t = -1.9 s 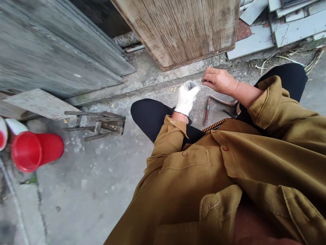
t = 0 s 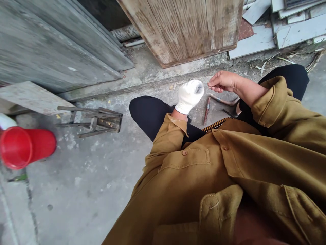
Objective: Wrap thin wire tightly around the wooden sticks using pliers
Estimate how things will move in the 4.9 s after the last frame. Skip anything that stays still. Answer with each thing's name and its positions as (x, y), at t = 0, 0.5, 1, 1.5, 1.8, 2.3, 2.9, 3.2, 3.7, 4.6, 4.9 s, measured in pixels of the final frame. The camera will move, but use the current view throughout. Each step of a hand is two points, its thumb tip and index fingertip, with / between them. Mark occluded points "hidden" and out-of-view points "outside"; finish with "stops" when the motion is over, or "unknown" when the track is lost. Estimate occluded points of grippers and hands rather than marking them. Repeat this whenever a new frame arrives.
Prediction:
thin metal wire: (206, 86) (205, 81) (204, 82) (205, 80) (206, 80) (207, 85) (206, 79) (205, 80) (205, 84) (205, 80) (205, 84)
left hand: (200, 89)/(200, 89) (199, 87)/(199, 86) (198, 86)/(198, 86) (200, 84)/(199, 84) (202, 86)/(201, 87) (200, 87)/(200, 88) (199, 85)/(198, 85) (200, 84)/(199, 84) (199, 85)/(200, 86) (205, 84)/(201, 86) (202, 84)/(200, 86)
right hand: (201, 86)/(209, 86) (205, 82)/(204, 82) (204, 80)/(205, 82) (204, 81)/(206, 82) (207, 80)/(206, 82) (203, 85)/(211, 85) (207, 80)/(206, 79) (207, 79)/(206, 80) (202, 80)/(210, 82) (205, 78)/(207, 81) (204, 85)/(210, 83)

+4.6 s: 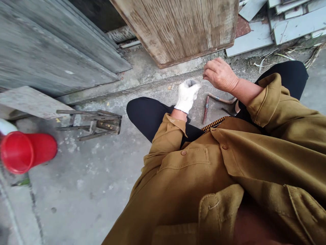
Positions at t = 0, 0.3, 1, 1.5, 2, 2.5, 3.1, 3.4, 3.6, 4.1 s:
thin metal wire: (203, 79) (203, 83) (204, 87) (205, 88) (206, 93) (207, 93) (205, 92) (206, 94) stops
left hand: (202, 83)/(198, 85) (200, 83)/(197, 85) (201, 88)/(201, 87) (197, 86)/(200, 88) (205, 92)/(205, 100) (206, 96)/(203, 97) (203, 89)/(203, 95) (205, 96)/(205, 97) (207, 98)/(204, 98) (205, 99)/(205, 99)
right hand: (203, 77)/(204, 80) (202, 84)/(208, 82) (201, 88)/(204, 90) (201, 89)/(205, 91) (208, 94)/(206, 95) (203, 95)/(208, 96) (208, 91)/(207, 93) (209, 93)/(207, 95) (210, 94)/(207, 97) (210, 98)/(211, 97)

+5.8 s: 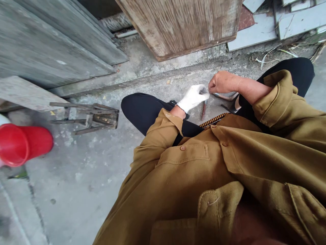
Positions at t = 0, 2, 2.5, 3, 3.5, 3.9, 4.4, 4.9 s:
thin metal wire: (209, 92) (205, 89) (208, 90) (206, 91) (205, 88) stops
left hand: (208, 96)/(206, 96) (206, 88)/(206, 95) (209, 94)/(204, 95) (204, 90)/(202, 91) (205, 86)/(206, 94) (204, 87)/(203, 92) (201, 90)/(202, 90) (204, 84)/(205, 91)
right hand: (213, 90)/(212, 92) (207, 88)/(206, 91) (209, 89)/(212, 91) (201, 91)/(205, 93) (207, 88)/(208, 91) (208, 86)/(214, 91) (207, 87)/(209, 90) (204, 90)/(206, 90)

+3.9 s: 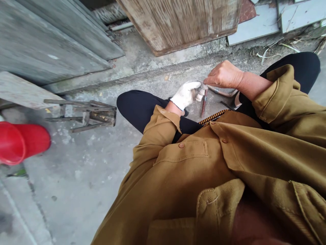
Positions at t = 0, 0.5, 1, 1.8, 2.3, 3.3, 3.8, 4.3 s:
thin metal wire: (203, 84) (204, 84) (202, 85) (205, 89) (202, 81) (201, 77) (200, 77) (201, 84)
right hand: (207, 82)/(214, 87) (206, 83)/(208, 86) (203, 86)/(205, 86) (207, 88)/(211, 91) (200, 79)/(203, 81) (205, 73)/(204, 73) (204, 76)/(206, 79) (202, 81)/(207, 79)

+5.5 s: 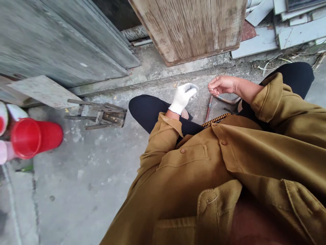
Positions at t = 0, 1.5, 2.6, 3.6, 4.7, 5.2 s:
left hand: (196, 89)/(198, 91) (200, 90)/(201, 94) (198, 96)/(200, 93) (197, 92)/(200, 92) (198, 84)/(200, 87) (184, 88)/(186, 92)
right hand: (205, 90)/(214, 90) (203, 88)/(207, 91) (207, 91)/(208, 92) (207, 88)/(209, 90) (198, 80)/(207, 87) (222, 103)/(222, 103)

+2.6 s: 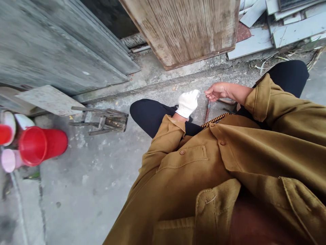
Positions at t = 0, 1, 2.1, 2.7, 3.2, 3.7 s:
thin metal wire: (203, 93) (202, 88) (201, 85) hidden hidden hidden
wire-wrapped wooden stick: (225, 102) (225, 102) (225, 102) (221, 103) (223, 97) (232, 41)
left hand: (196, 96)/(199, 94) (196, 93)/(199, 93) (196, 85)/(198, 88) (182, 90)/(185, 93) (176, 93)/(178, 98) (168, 83)/(170, 85)
right hand: (205, 92)/(206, 92) (205, 89)/(207, 90) (195, 81)/(204, 87) (222, 103)/(222, 103) (222, 100)/(224, 98) (229, 55)/(232, 53)

